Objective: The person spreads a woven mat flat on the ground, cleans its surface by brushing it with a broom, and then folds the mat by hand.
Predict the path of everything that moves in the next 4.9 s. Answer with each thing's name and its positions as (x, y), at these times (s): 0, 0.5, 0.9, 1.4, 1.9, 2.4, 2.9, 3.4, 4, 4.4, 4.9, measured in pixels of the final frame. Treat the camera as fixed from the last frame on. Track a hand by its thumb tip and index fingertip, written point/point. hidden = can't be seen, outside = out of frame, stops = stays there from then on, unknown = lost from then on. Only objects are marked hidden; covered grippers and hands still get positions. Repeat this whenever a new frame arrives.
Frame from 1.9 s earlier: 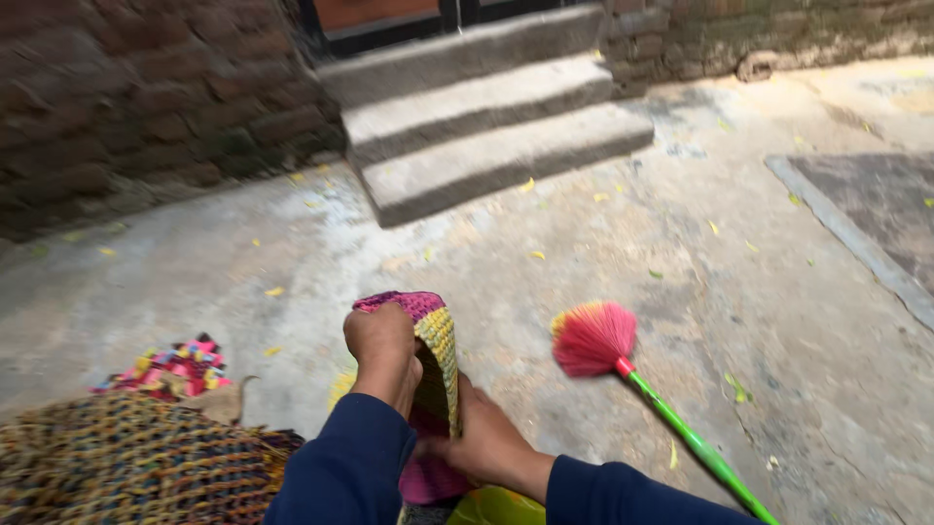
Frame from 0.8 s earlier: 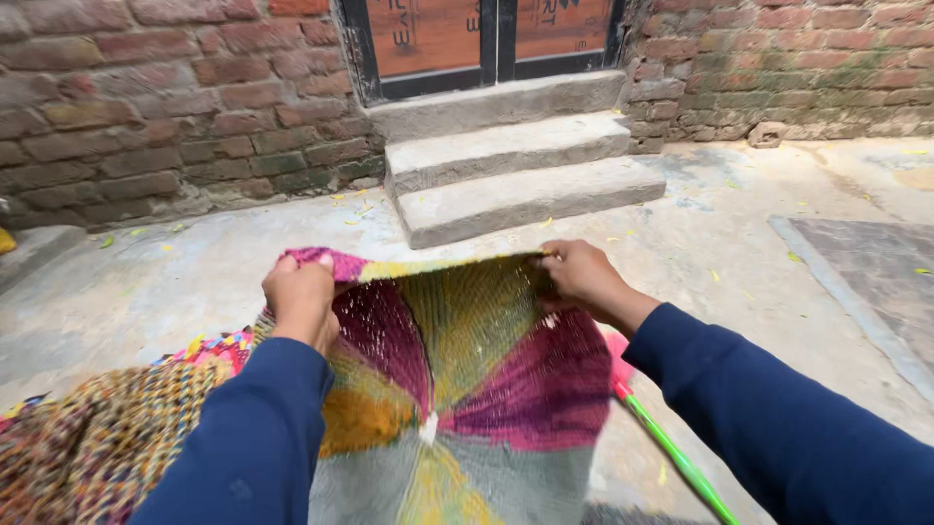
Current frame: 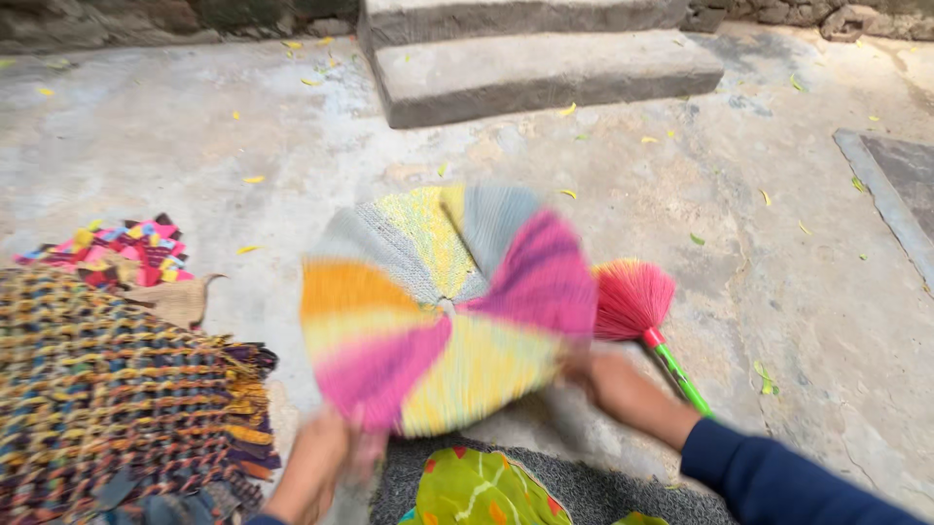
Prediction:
round multicoloured woven mat: (447, 306) (424, 317) (435, 315) (423, 332) (429, 331) (429, 325) (425, 319) (428, 325) (429, 316) (432, 325) (431, 324)
pink-bristled broom with green handle: (655, 341) (640, 334) (648, 337) (536, 303) (611, 297) (583, 342) (586, 425) (578, 376) (528, 357) (605, 275) (627, 275)
left hand: (349, 404)/(355, 415) (386, 412)/(388, 412) (421, 428)/(420, 424) (427, 423)/(429, 412) (404, 456)/(403, 438) (385, 464)/(408, 433) (382, 468)/(404, 432) (400, 459)/(405, 437) (395, 466)/(412, 448) (393, 471)/(413, 438) (388, 474)/(407, 442)
right hand: (576, 373)/(554, 368) (633, 370)/(638, 330) (673, 384)/(675, 359) (578, 348)/(574, 323) (639, 336)/(615, 315) (616, 367)/(579, 351) (622, 447)/(573, 411) (621, 404)/(563, 376) (572, 371)/(525, 344) (615, 315)/(579, 281) (628, 307)/(599, 282)

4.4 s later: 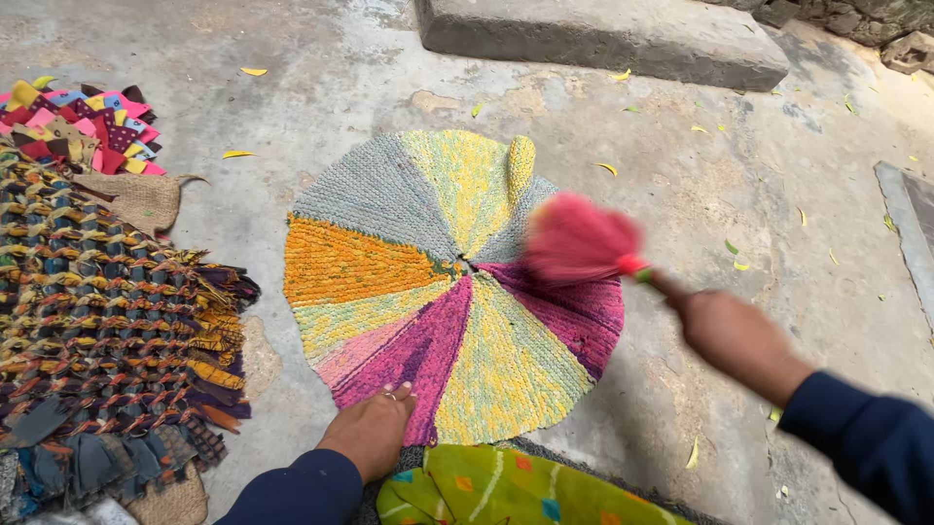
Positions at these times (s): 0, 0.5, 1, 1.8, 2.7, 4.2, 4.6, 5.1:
pink-bristled broom with green handle: (635, 267) (662, 272) (655, 324) (671, 313) (570, 349) (549, 392) (681, 278) (684, 261)
left hand: (383, 431)/(410, 399) (377, 433)/(403, 402) (373, 436)/(400, 397) (375, 440)/(405, 399) (369, 447)/(401, 408) (414, 339)/(404, 315) (422, 391)/(417, 359) (394, 444)/(417, 385)
right hand: (688, 317)/(650, 268) (699, 311)/(667, 275) (705, 360)/(680, 335) (719, 365)/(692, 317) (632, 373)/(601, 357) (643, 437)/(580, 400) (719, 332)/(691, 278) (728, 305)/(700, 279)

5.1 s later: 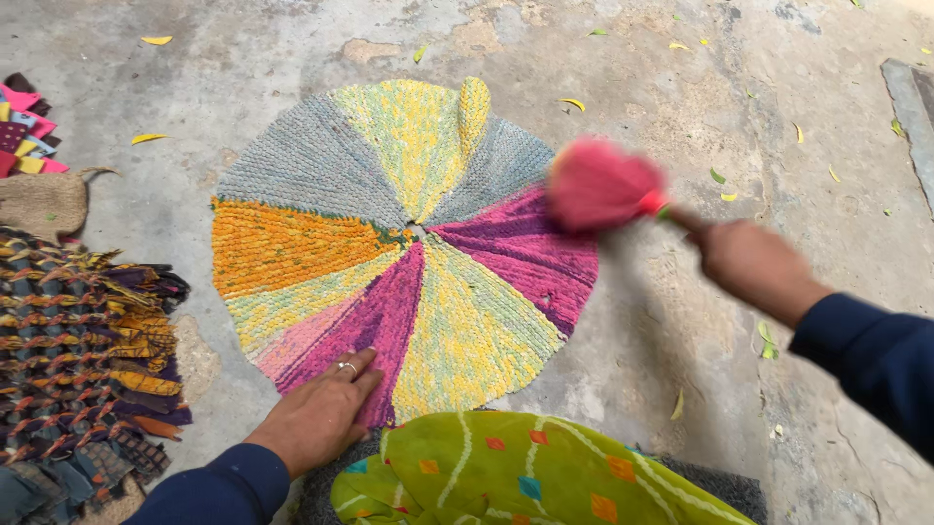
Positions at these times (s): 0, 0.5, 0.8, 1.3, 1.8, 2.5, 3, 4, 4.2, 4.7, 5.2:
round multicoloured woven mat: (409, 242) (410, 240) (420, 243) (418, 252) (422, 258) (416, 257) (417, 260) (411, 233) (411, 277) (397, 318) (413, 280)
pink-bristled broom with green handle: (657, 206) (403, 288) (595, 171) (302, 383) (583, 148) (569, 157) (279, 302) (273, 252) (408, 155) (292, 216) (534, 116)
left hand: (359, 433)/(379, 369) (352, 407)/(366, 381) (358, 415)/(356, 403) (380, 465)/(362, 465) (288, 384)/(302, 364) (298, 393)/(309, 381) (321, 444)/(316, 432) (290, 394)/(289, 369) (291, 385)/(288, 367) (283, 368)/(285, 340) (284, 376)/(285, 348)
right hand: (705, 250)/(676, 223) (495, 318)/(433, 287) (637, 210)/(615, 182) (430, 371)/(352, 357) (611, 199)/(604, 169) (604, 189)/(583, 161) (376, 322)/(332, 299) (359, 268)/(308, 245) (465, 187)/(457, 185) (366, 251)/(359, 240) (549, 131)/(553, 128)

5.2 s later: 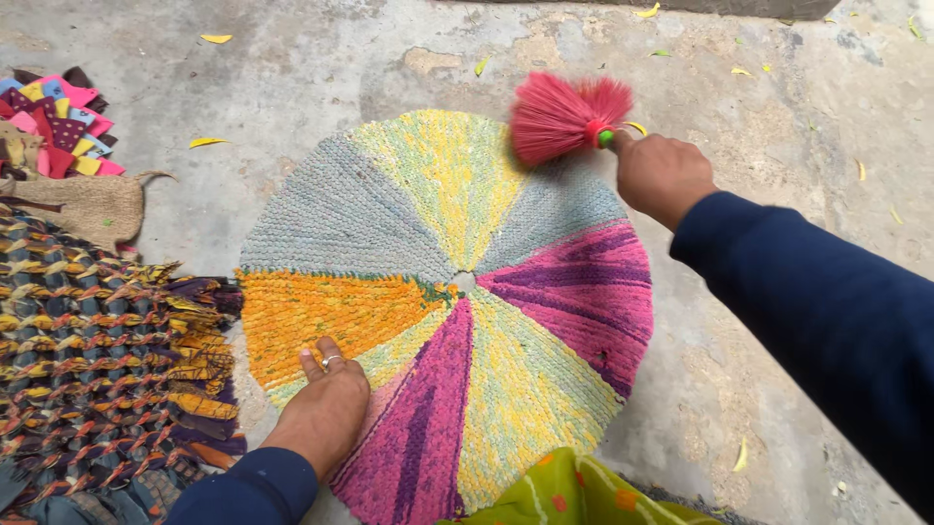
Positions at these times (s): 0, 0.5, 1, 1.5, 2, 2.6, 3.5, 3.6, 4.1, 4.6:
round multicoloured woven mat: (454, 295) (440, 297) (445, 285) (450, 286) (436, 270) (462, 264) stops
pink-bristled broom with green handle: (600, 136) (414, 277) (630, 202) (610, 284) (524, 360) (523, 321) hidden hidden hidden outside
left hand: (333, 396)/(333, 366) (336, 395)/(336, 373) (335, 393)/(331, 364) (329, 388)/(334, 348) (350, 407)/(358, 388) (408, 385)/(409, 308) unknown
right hand: (617, 152)/(619, 148) (502, 306)/(444, 269) (674, 244)/(663, 220) (687, 324)/(643, 298) (636, 395)/(564, 344) (617, 336)/(541, 307) unknown

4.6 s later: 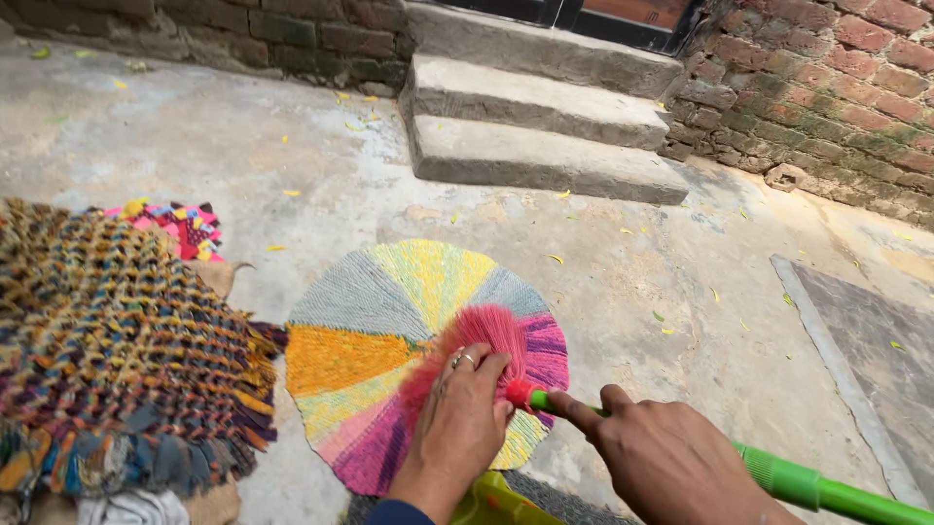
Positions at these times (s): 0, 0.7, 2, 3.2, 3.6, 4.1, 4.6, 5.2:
pink-bristled broom with green handle: (531, 397) (512, 404) (543, 373) (595, 375) (501, 385) (556, 344) (594, 346) (637, 381)
left hand: (508, 402)/(501, 352) (509, 424)/(505, 378) (408, 450)/(393, 394) (419, 468)/(393, 410) (396, 445)/(388, 415) (406, 436)/(400, 412) (402, 437)/(401, 410) (395, 440)/(398, 412)
right hand: (623, 434)/(545, 389) (570, 417)/(528, 401) (584, 400)/(565, 379) (627, 409)/(615, 384) (550, 418)/(533, 388) (585, 383)/(578, 359) (613, 379)/(608, 359) (657, 415)/(659, 403)

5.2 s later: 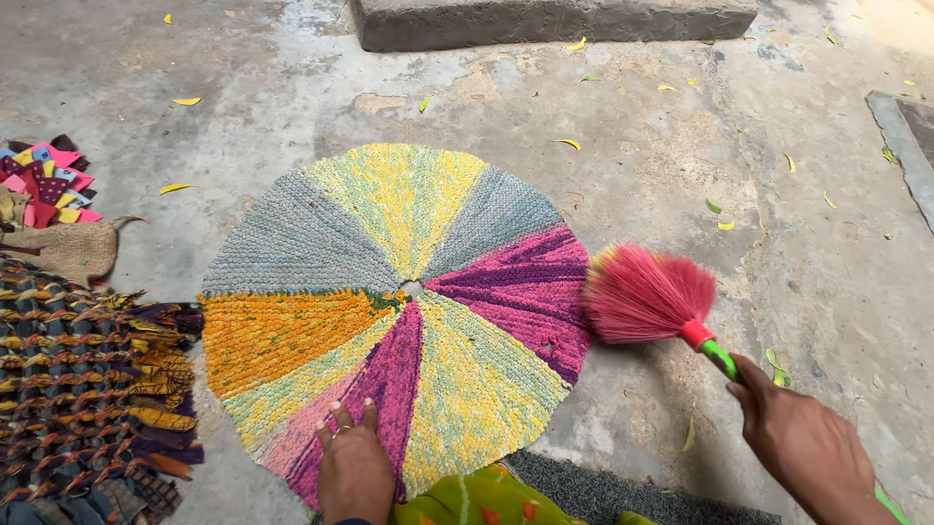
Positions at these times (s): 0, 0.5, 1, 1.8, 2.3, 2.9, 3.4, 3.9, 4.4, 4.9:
round multicoloured woven mat: (401, 302) (401, 302) (400, 301) (388, 328) (388, 328) (391, 341) (402, 312) (400, 324) stops
pink-bristled broom with green handle: (699, 337) (664, 331) (527, 357) (491, 302) (497, 250) (466, 292) (397, 326) (411, 276) (545, 207) (356, 318)
left hand: (360, 443)/(363, 398) (358, 442)/(364, 400) (376, 489)/(371, 409) (274, 431)/(278, 393) (347, 391)/(341, 354) (394, 439)/(385, 427) (343, 444)/(339, 420) (353, 477)/(360, 444) (396, 467)/(393, 433) (385, 427)/(381, 434)
right hand: (731, 393)/(731, 368) (702, 385)/(695, 350) (576, 393)/(547, 344) (534, 353)/(520, 309) (532, 302)/(514, 257) (524, 327)/(490, 287) (460, 363)/(436, 321) (478, 327)/(447, 288) (562, 238)/(560, 225) (414, 335)/(416, 332)

